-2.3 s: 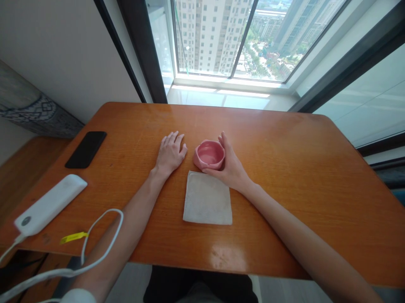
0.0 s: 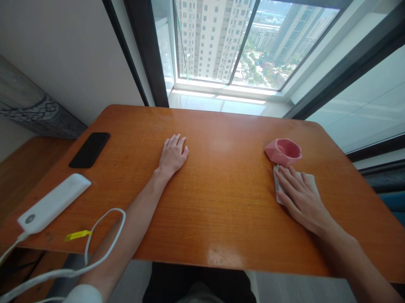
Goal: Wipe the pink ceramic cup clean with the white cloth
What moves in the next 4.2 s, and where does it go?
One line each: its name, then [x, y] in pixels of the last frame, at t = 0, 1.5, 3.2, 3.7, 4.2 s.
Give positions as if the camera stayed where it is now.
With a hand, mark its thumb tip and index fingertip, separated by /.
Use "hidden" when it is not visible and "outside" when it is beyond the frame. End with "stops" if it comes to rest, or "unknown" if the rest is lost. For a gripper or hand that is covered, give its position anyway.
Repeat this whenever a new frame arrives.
white cloth: [296, 187] [317, 189] stops
right hand: [278, 191]/[275, 170] [234, 142]/[239, 134] stops

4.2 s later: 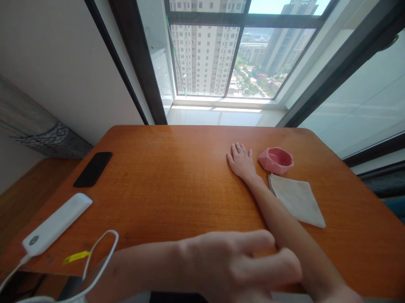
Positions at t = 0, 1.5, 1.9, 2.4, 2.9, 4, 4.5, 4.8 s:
pink faceted ceramic cup: [276, 161] [272, 158] [257, 157] [202, 165] [200, 165] [200, 165] [202, 165] [206, 169]
white cloth: [296, 200] [296, 200] [296, 200] [296, 200] [296, 200] [206, 215] stops
left hand: [277, 277]/[277, 277] [176, 153]/[172, 145] [177, 153]/[172, 145] [177, 154]/[172, 145] [177, 153]/[173, 144] [177, 154]/[175, 144] [189, 164]/[197, 155] [188, 166]/[197, 165]
right hand: [229, 154]/[233, 145] [260, 156]/[271, 146] [245, 158]/[254, 146] [193, 172]/[199, 152] [249, 162]/[252, 148] [193, 204]/[201, 185] [230, 156]/[234, 146] [230, 156]/[233, 147]

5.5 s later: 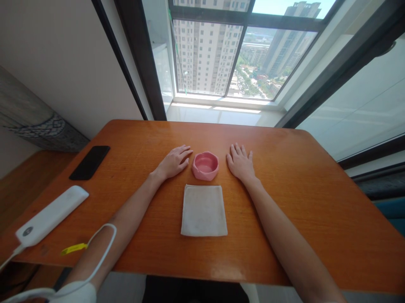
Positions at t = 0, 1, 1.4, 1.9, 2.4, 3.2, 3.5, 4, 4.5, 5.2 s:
pink faceted ceramic cup: [206, 166] [206, 166] [206, 166] [206, 166] [206, 166] [201, 160] [202, 166] [196, 165] [197, 166] [200, 165]
white cloth: [204, 210] [204, 210] [204, 210] [206, 200] [221, 146] [206, 162] [215, 172] [209, 175] [211, 174] [214, 173]
left hand: [188, 160]/[193, 152] [188, 160]/[193, 152] [188, 160]/[193, 153] [188, 160]/[193, 152] [188, 160]/[193, 152] [188, 155]/[194, 148] [207, 182]/[209, 154] [201, 178]/[200, 147] [202, 178]/[201, 148] [204, 181]/[201, 145]
right hand: [228, 155]/[232, 146] [228, 154]/[231, 146] [214, 203]/[201, 189] [210, 209]/[201, 204] [213, 165]/[209, 160] [196, 166]/[203, 170] [212, 151]/[203, 154] [205, 170]/[204, 170] [206, 169]/[205, 165] [210, 164]/[209, 163]

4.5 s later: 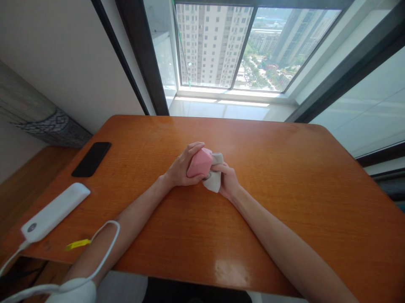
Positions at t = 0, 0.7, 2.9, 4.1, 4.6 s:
left hand: [205, 178]/[204, 146] [207, 181]/[204, 142] [204, 187]/[202, 150] stops

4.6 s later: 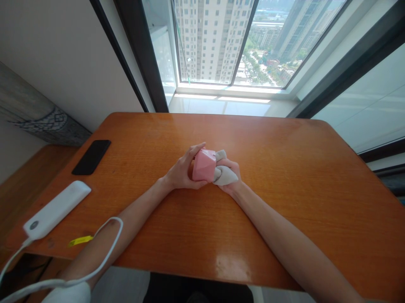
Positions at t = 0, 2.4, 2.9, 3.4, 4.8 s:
left hand: [207, 186]/[205, 146] [209, 183]/[212, 157] [208, 187]/[207, 150] stops

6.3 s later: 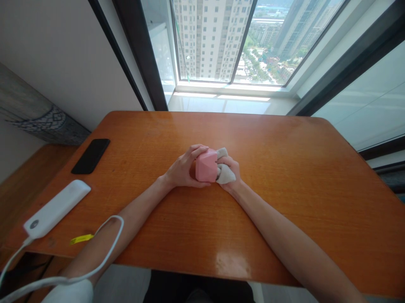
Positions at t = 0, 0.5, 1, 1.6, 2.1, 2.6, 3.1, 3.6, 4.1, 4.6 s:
left hand: [209, 186]/[208, 149] [209, 186]/[207, 149] [208, 179]/[215, 164] [209, 184]/[212, 154] [209, 182]/[214, 158] [209, 186]/[209, 149] [209, 185]/[210, 155] [210, 182]/[215, 164] [211, 185]/[209, 152] [210, 185]/[209, 150]

